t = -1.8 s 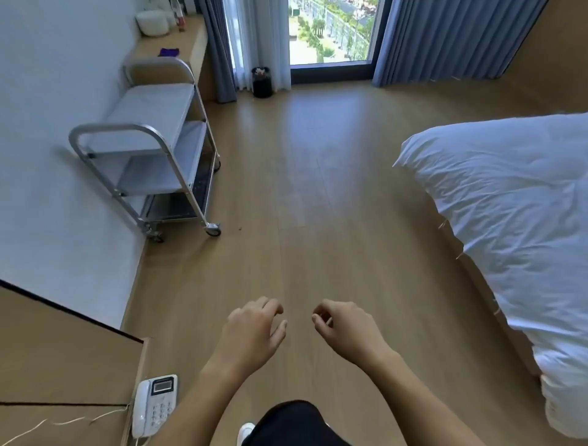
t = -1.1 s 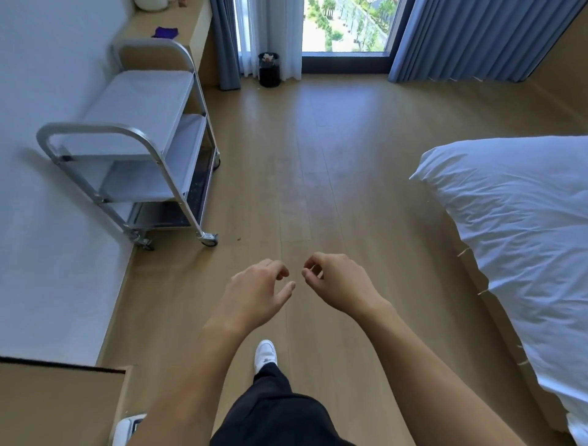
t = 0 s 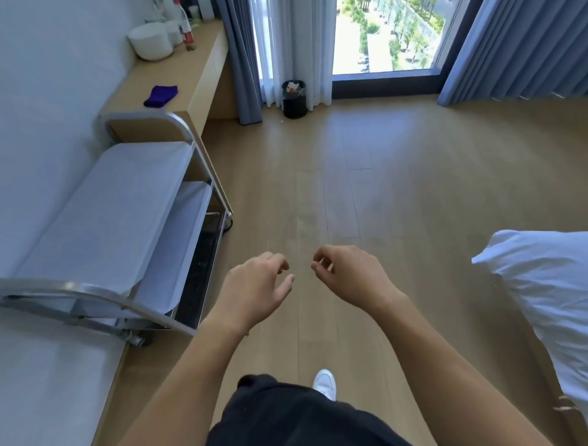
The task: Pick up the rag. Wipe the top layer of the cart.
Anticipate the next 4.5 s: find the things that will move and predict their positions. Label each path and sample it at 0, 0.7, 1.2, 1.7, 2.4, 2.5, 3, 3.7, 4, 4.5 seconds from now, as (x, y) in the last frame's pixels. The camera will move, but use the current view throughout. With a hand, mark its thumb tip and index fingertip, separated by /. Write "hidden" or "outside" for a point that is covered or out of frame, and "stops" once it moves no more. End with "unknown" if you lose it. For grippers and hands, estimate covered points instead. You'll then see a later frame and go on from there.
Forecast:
purple rag: (162, 96) (162, 96) (162, 96) (162, 96) (162, 96) (162, 96) (161, 96) (143, 97) (176, 118) (187, 147)
left hand: (294, 274)/(288, 266) (331, 132)/(327, 134) (316, 85)/(312, 88) (263, 65)/(259, 69) (170, 65)/(168, 70) (163, 71)/(161, 76) (148, 81)/(148, 88) (157, 90)/(162, 95) (186, 106)/(190, 111) (203, 136)/(208, 141)
right hand: (314, 263)/(316, 264) (342, 134)/(343, 139) (327, 87)/(328, 93) (271, 59)/(272, 64) (169, 63)/(171, 69) (159, 66)/(161, 72) (154, 92)/(144, 94) (151, 90)/(133, 91) (183, 108)/(168, 114) (194, 136)/(177, 144)

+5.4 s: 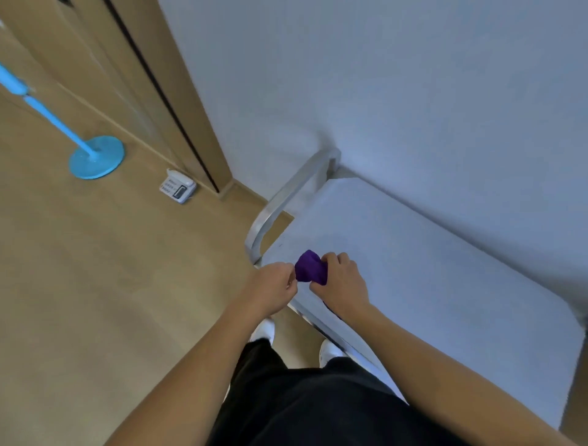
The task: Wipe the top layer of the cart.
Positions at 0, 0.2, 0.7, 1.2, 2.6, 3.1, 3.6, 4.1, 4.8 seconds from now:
purple rag: (312, 268) (317, 268) (313, 277) (310, 276) (322, 283) (359, 216) (327, 285) (348, 205) (328, 281)
left hand: (293, 276)/(291, 279) (291, 266)/(290, 265) (267, 283)/(270, 278) (267, 281)/(269, 278) (290, 274)/(296, 266) (286, 275)/(295, 266) (285, 276)/(300, 265) (287, 273)/(301, 259) (287, 275)/(304, 259)
right hand: (313, 281)/(323, 262) (308, 277)/(321, 259) (296, 278)/(302, 260) (296, 277)/(305, 263) (306, 292)/(317, 267) (352, 227)/(353, 204) (314, 298)/(322, 271) (344, 213)/(342, 193) (319, 293)/(324, 266)

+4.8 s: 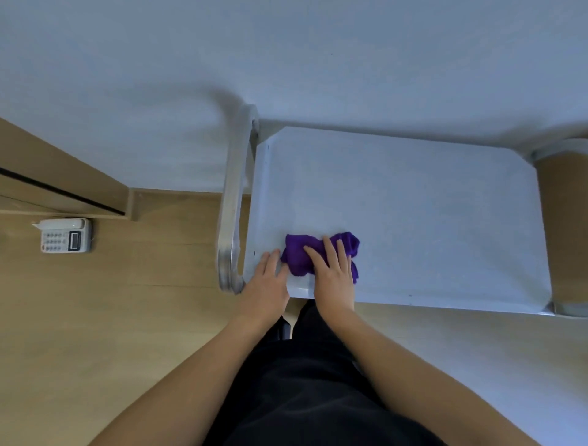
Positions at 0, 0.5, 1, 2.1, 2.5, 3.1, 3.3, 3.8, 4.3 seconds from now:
purple rag: (320, 255) (304, 152) (322, 265) (504, 279) (466, 284) (490, 280) (466, 280) (459, 275) (469, 270)
left hand: (283, 281)/(288, 253) (284, 281)/(285, 254) (281, 284)/(288, 258) (433, 306)/(432, 282) (431, 321)/(434, 292) (431, 318)/(437, 288) (431, 317)/(439, 289) (381, 312)/(387, 287) (335, 299)/(348, 279)
right hand: (322, 275)/(311, 246) (305, 164)/(295, 145) (321, 289)/(315, 258) (508, 291)/(502, 269) (457, 300)/(455, 278) (470, 291)/(477, 266) (455, 292)/(457, 270) (436, 287)/(443, 267) (460, 278)/(468, 263)

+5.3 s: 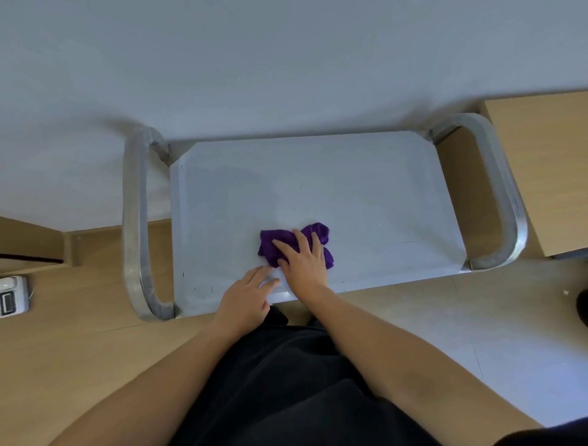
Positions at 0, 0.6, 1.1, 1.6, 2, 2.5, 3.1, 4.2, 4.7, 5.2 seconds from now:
purple rag: (296, 246) (385, 220) (427, 218) (415, 184) (405, 143) (424, 232) (402, 140) (385, 213) (370, 153) (388, 226)
left hand: (263, 302)/(276, 282) (319, 280)/(328, 264) (371, 268)/(379, 249) (373, 266)/(378, 243) (377, 255)/(381, 234) (375, 265)/(382, 242) (376, 259)/(381, 238) (349, 250)/(352, 228) (351, 241)/(353, 221) (350, 241)/(353, 220)
right hand: (281, 258)/(278, 241) (386, 227)/(382, 214) (425, 234)/(419, 215) (416, 194)/(406, 179) (408, 151)/(397, 140) (426, 250)/(417, 230) (405, 148)/(394, 137) (389, 227)/(377, 211) (374, 163)/(364, 153) (391, 241)/(380, 220)

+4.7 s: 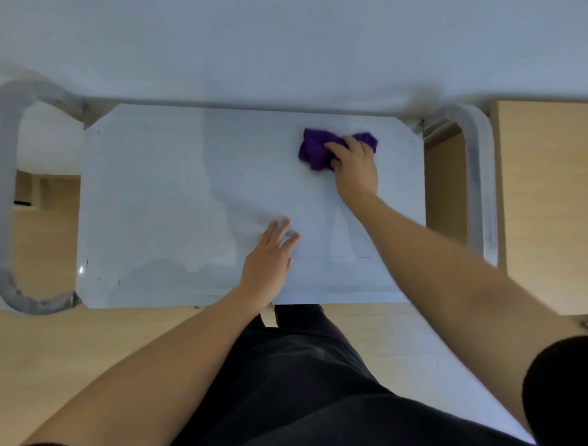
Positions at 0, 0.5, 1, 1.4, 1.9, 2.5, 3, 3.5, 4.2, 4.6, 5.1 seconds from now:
purple rag: (336, 149) (339, 244) (340, 132) (357, 242) (373, 261) (385, 147) (365, 249) (283, 252) (267, 252) (265, 125) (267, 273)
left hand: (287, 255)/(296, 232) (287, 255)/(296, 231) (287, 255)/(296, 234) (284, 254)/(298, 234) (324, 253)/(334, 225) (317, 259)/(332, 235) (319, 260)/(330, 245) (233, 271)/(243, 245) (209, 266)/(212, 244) (210, 264)/(213, 240) (211, 260)/(217, 236)
right hand: (338, 164)/(330, 148) (338, 261)/(330, 236) (340, 149)/(332, 129) (355, 261)/(350, 237) (372, 278)/(367, 252) (389, 158)/(377, 140) (362, 266)/(357, 247) (283, 269)/(274, 251) (264, 266)/(258, 246) (265, 137)/(259, 118) (266, 291)/(258, 269)

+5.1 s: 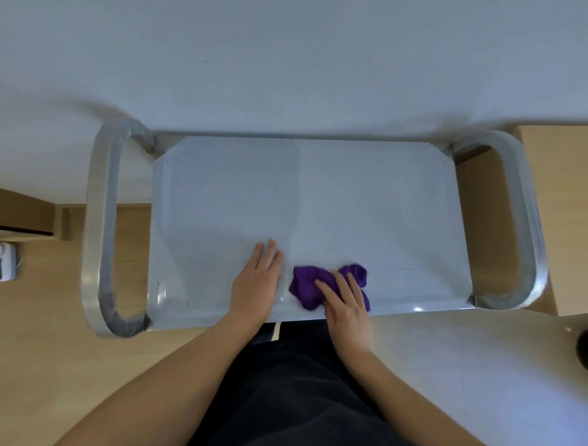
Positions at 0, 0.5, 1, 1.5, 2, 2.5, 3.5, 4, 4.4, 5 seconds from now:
purple rag: (328, 286) (324, 155) (311, 252) (290, 280) (270, 149) (294, 295) (279, 238) (253, 266) (211, 145) (275, 262)
left hand: (274, 276)/(277, 253) (272, 280)/(274, 256) (269, 280)/(276, 258) (238, 258)/(237, 235) (236, 261)/(237, 237) (238, 261)/(239, 238) (232, 263)/(236, 240) (201, 261)/(201, 234) (197, 267)/(203, 237) (197, 266)/(199, 234)
right hand: (328, 304)/(320, 282) (325, 166)/(317, 152) (311, 270)/(304, 250) (291, 297)/(281, 278) (274, 155)/(264, 142) (301, 313)/(286, 293) (284, 251)/(273, 235) (259, 279)/(243, 263) (218, 152)/(201, 137) (281, 278)/(267, 260)

